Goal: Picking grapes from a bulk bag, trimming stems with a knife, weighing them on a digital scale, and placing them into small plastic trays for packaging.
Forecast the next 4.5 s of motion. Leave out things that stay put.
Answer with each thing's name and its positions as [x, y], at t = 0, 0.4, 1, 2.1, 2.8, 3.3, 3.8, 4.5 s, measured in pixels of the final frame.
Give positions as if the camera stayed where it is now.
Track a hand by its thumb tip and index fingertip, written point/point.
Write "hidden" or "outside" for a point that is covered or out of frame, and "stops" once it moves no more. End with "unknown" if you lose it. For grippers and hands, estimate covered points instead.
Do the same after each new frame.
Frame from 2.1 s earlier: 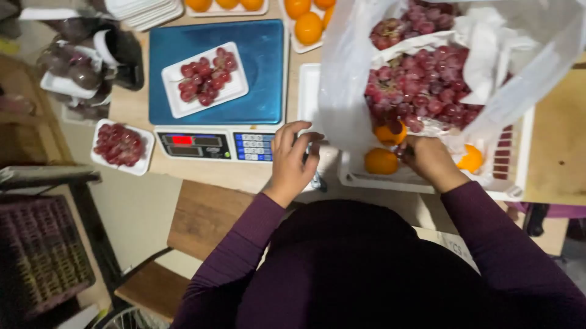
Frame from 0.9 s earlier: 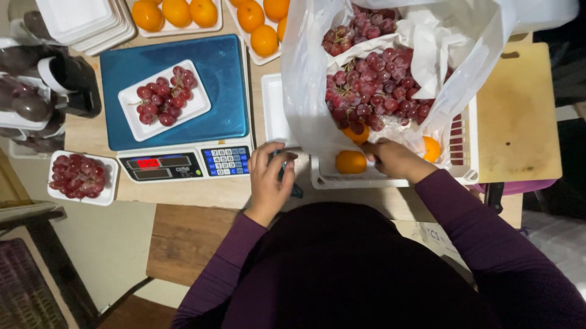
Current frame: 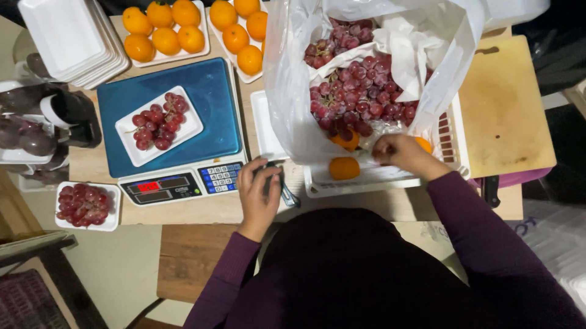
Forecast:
handful of loose red grapes: [385, 150] [439, 133] [496, 133] [512, 180] [510, 194] hidden hidden hidden
left hand: [276, 177]/[279, 172] [285, 173]/[287, 169] [291, 174]/[294, 167] [295, 170]/[299, 167] [292, 172]/[295, 169] [295, 170]/[297, 166] [296, 157]/[302, 152] [337, 111]/[329, 106]
right hand: [374, 162]/[376, 152] [456, 113]/[433, 105] [536, 103]/[489, 95] [518, 174]/[527, 164] [518, 178]/[524, 175] unknown

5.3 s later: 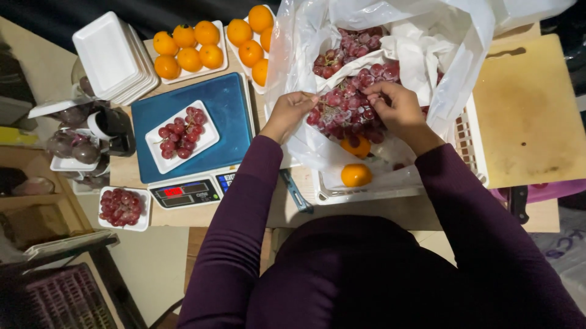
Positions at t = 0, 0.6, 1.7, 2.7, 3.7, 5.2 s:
bunch of red grapes: [344, 110] [335, 113] [359, 66] [376, 68] [412, 42] [354, 62]
left hand: [319, 99]/[319, 99] [312, 98]/[312, 97] [315, 86]/[316, 65] [328, 95]/[323, 60] [351, 107]/[341, 78] [333, 85]/[331, 68]
right hand: [372, 100]/[364, 93] [334, 110]/[331, 98] [387, 9]/[377, 17] [399, 12]/[388, 24] [410, 8]/[397, 17] [390, 12]/[378, 15]

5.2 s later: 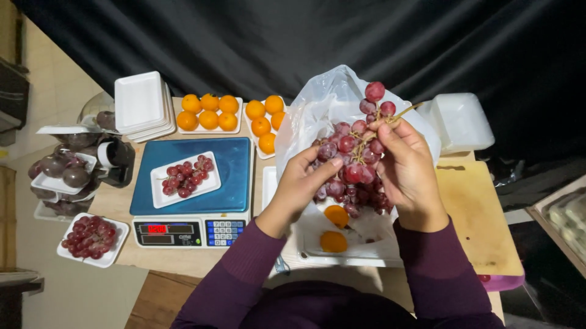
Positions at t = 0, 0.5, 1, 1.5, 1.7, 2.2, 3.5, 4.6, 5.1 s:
bunch of red grapes: [355, 149] [353, 156] [348, 158] [349, 159] [349, 160] [345, 159] [310, 167] [325, 199] [306, 202]
teal utility knife: [281, 264] [281, 264] [281, 264] [281, 264] [281, 264] [281, 264] [267, 235] [366, 270] [325, 237]
left hand: [342, 160]/[340, 150] [321, 148]/[333, 149] [311, 163]/[329, 155] [311, 157]/[328, 158] [307, 156]/[329, 158] [302, 153]/[325, 157] [314, 157]/[322, 156] [326, 198]/[322, 203] [293, 194]/[305, 202]
right hand: [383, 125]/[374, 125] [392, 134]/[381, 132] [387, 137]/[377, 135] [385, 140]/[377, 137] [389, 140]/[379, 137] [385, 138]/[375, 136] [265, 269]/[264, 261] [354, 283]/[358, 265] [323, 259]/[321, 248]

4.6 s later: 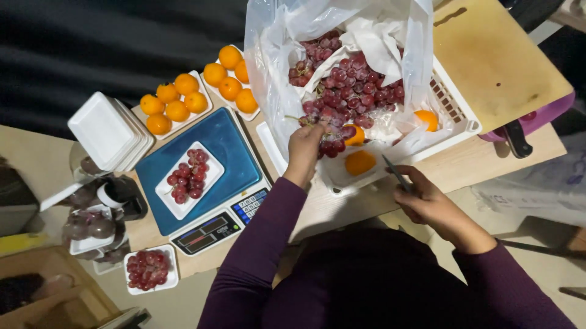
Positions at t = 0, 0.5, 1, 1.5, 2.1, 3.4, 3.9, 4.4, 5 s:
bunch of red grapes: [327, 128] [309, 140] [309, 139] [335, 138] [344, 136] [332, 172] [333, 161] [331, 174] [331, 177]
teal utility knife: [399, 177] [340, 169] [339, 163] [383, 150] [374, 153] [385, 149] [359, 163] [345, 183] [339, 187]
left hand: [327, 126]/[326, 132] [292, 140]/[308, 141] [295, 161]/[301, 161] [325, 149]/[328, 138] [334, 150]/[327, 134] [327, 170]/[328, 180] [334, 157]/[337, 163] [330, 177]/[327, 182] [324, 181]/[324, 182]
right hand: [394, 192]/[390, 174] [353, 185]/[346, 176] [348, 181]/[342, 174] [382, 160]/[375, 154] [379, 168]/[372, 165] [390, 160]/[383, 152] [364, 178]/[360, 171] [359, 194]/[341, 175] [358, 202]/[336, 189]

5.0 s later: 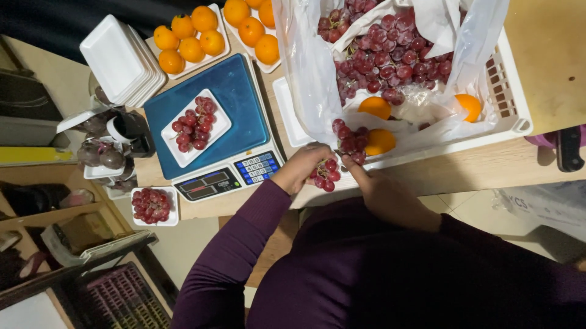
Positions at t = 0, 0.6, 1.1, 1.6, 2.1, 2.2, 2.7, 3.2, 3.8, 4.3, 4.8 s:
bunch of red grapes: [342, 153] [340, 150] [337, 149] [332, 148] [336, 147] [336, 147] [349, 145] [262, 93] [184, 137] [157, 134] [215, 94]
teal utility knife: [350, 164] [341, 164] [339, 161] [330, 160] [397, 142] [424, 159] [396, 176] [387, 175] hidden hidden hidden
small red grape cluster with stem: hidden hidden hidden hidden [328, 101] [344, 87] [346, 88] hidden hidden hidden hidden
left hand: [335, 155]/[335, 156] [329, 154]/[331, 158] [328, 154]/[330, 158] [322, 152]/[326, 157] [313, 85]/[322, 94] [334, 74]/[335, 69] [346, 139]/[343, 146] [240, 93]/[247, 97] [155, 126]/[167, 123] [131, 125]/[145, 118] [183, 140]/[181, 132]
right hand: [366, 184]/[345, 166] [361, 181]/[339, 165] [347, 172]/[330, 159] [330, 171]/[319, 161] [406, 161]/[396, 147] [423, 173]/[410, 156] [402, 182]/[391, 171] [406, 189]/[403, 178] [179, 98]/[172, 97] [155, 145]/[132, 103] [200, 82]/[193, 76]

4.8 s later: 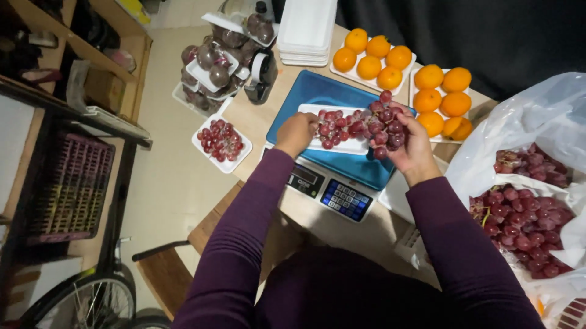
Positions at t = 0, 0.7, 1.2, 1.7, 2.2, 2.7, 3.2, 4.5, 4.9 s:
bunch of red grapes: [383, 125] [343, 124] [349, 121] [349, 121] [349, 121] [349, 121] [341, 122] [340, 123] [347, 122]
small sprig of red grapes: hidden hidden hidden hidden hidden hidden hidden [339, 97] [274, 119]
left hand: [315, 127]/[317, 119] [293, 130]/[293, 123] [270, 155]/[270, 147] [253, 163]/[253, 155] [273, 151]/[275, 144] [340, 114]/[337, 115] [332, 113]/[332, 114] [338, 101]/[331, 103] [282, 109]/[283, 114]
right hand: [397, 114]/[391, 104] [339, 141]/[340, 110] [388, 122]/[391, 99] [399, 121]/[404, 103] [394, 122]/[396, 109] [393, 129]/[391, 119] [356, 123]/[354, 117] [349, 121]/[354, 121] [367, 115]/[364, 104]

